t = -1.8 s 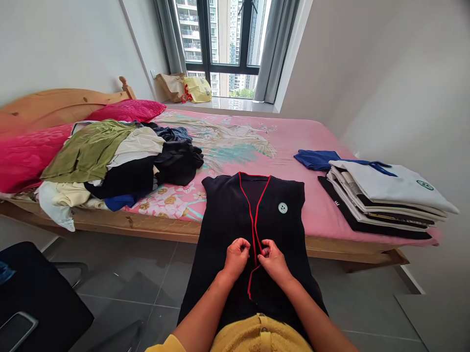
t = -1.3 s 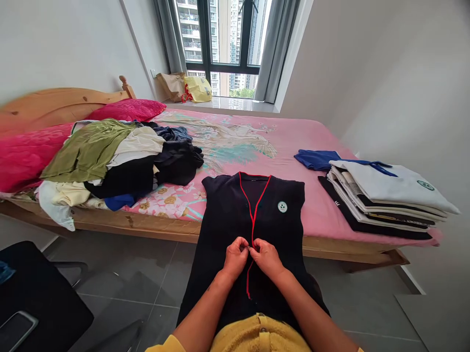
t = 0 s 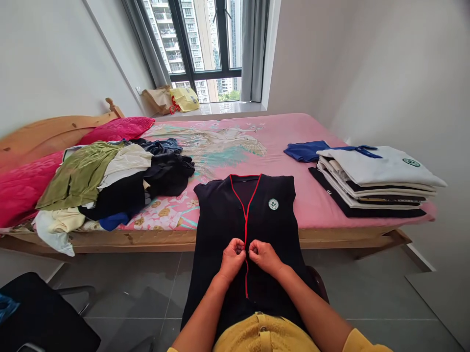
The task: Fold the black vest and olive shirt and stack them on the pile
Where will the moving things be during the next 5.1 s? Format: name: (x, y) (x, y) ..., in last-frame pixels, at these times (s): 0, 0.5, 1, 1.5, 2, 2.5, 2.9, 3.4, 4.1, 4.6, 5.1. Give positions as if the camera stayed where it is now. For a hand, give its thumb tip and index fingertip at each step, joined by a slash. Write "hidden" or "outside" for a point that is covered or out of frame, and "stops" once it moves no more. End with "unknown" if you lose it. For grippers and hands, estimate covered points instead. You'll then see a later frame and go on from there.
black cardigan vest with red trim: (247, 240) (247, 241) (247, 239) (246, 237) (247, 236) (247, 235) (246, 234) (245, 232) (244, 215) (249, 192) (244, 186)
left hand: (244, 251)/(245, 247) (248, 256)/(248, 246) (245, 251)/(245, 245) (240, 231)/(246, 225) (242, 227)/(243, 227) (244, 229)/(244, 227) (245, 226)/(242, 226) (234, 210)/(237, 207) (207, 181)/(207, 179) (187, 135)/(185, 131) (233, 157)/(233, 156)
right hand: (252, 253)/(251, 254) (252, 251)/(253, 254) (241, 234)/(249, 226) (253, 230)/(251, 230) (249, 227)/(246, 227) (251, 228)/(249, 229) (251, 227)/(250, 228) (257, 194)/(256, 198) (287, 170)/(284, 172) (292, 118)/(295, 115) (247, 147)/(247, 150)

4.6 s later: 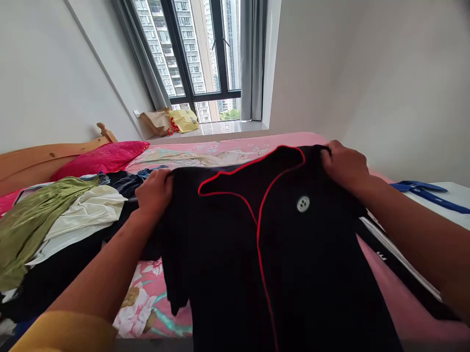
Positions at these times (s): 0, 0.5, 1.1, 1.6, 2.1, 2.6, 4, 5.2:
black cardigan vest with red trim: (268, 288) (254, 246) (254, 242) (255, 243) (253, 239) (254, 243) (254, 247) (264, 283)
left hand: (170, 181)/(167, 175) (237, 198)/(237, 197) (241, 218)/(244, 209) (242, 218)/(246, 211) (242, 216)/(244, 215) (241, 218)/(243, 213) (236, 206)/(235, 212) outside/(211, 344)
right hand: (325, 154)/(327, 149) (256, 186)/(255, 189) (247, 217)/(253, 217) (253, 215)/(254, 217) (249, 213)/(246, 218) (248, 219)/(247, 219) (248, 208)/(247, 210) (371, 343)/(362, 332)

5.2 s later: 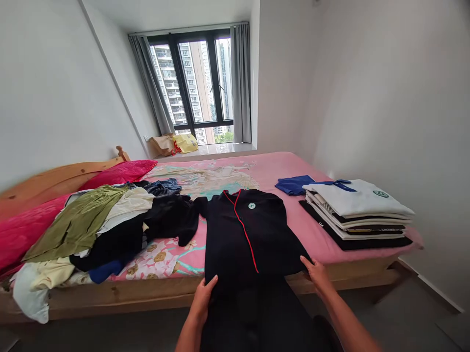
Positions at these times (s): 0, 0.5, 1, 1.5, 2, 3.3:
black cardigan vest with red trim: (247, 235) (249, 234) (248, 232) (245, 246) (244, 247) (224, 258)
left hand: (218, 272)/(216, 272) (222, 289)/(206, 269) (207, 288)/(208, 267) (199, 330)/(200, 306) (195, 316)/(196, 300) (148, 311)/(150, 300)
right hand: (301, 254)/(301, 256) (304, 264)/(302, 258) (312, 257)/(305, 240) (322, 310)/(307, 291) (318, 309)/(306, 291) (248, 336)/(241, 309)

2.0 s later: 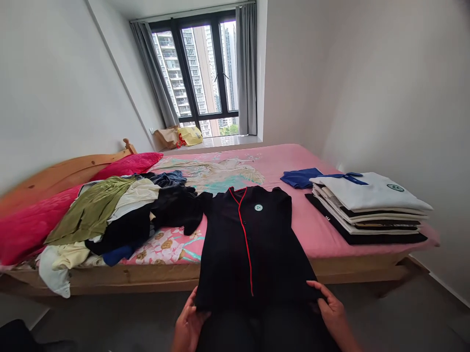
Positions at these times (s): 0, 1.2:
black cardigan vest with red trim: (247, 239) (227, 249)
left hand: (198, 301)/(200, 286) (155, 293)/(156, 284)
right hand: (319, 300)/(308, 282) (249, 321)/(242, 297)

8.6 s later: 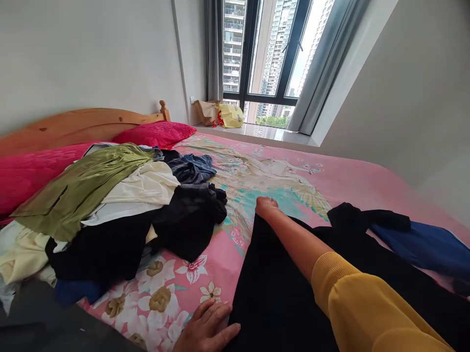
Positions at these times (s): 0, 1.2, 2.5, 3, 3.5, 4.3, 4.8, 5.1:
black cardigan vest with red trim: (334, 274) (313, 276) (310, 271) (328, 289) (320, 300) (336, 290) (322, 290) (314, 290)
left hand: (224, 338)/(238, 326) (228, 330)/(243, 318) unknown
right hand: (255, 210)/(258, 206) outside outside outside outside (252, 222)/(254, 219) unknown

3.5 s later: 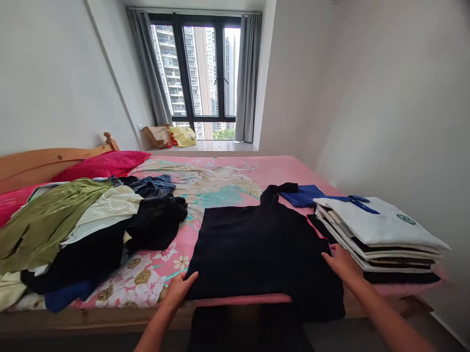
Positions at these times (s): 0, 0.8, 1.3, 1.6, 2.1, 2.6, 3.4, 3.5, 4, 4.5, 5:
black cardigan vest with red trim: (257, 248) (263, 238) (256, 241) (252, 243) (244, 246) (250, 246) stops
left hand: (196, 271)/(196, 276) (198, 286)/(199, 289) unknown
right hand: (321, 251)/(326, 249) (208, 216)/(210, 214) unknown

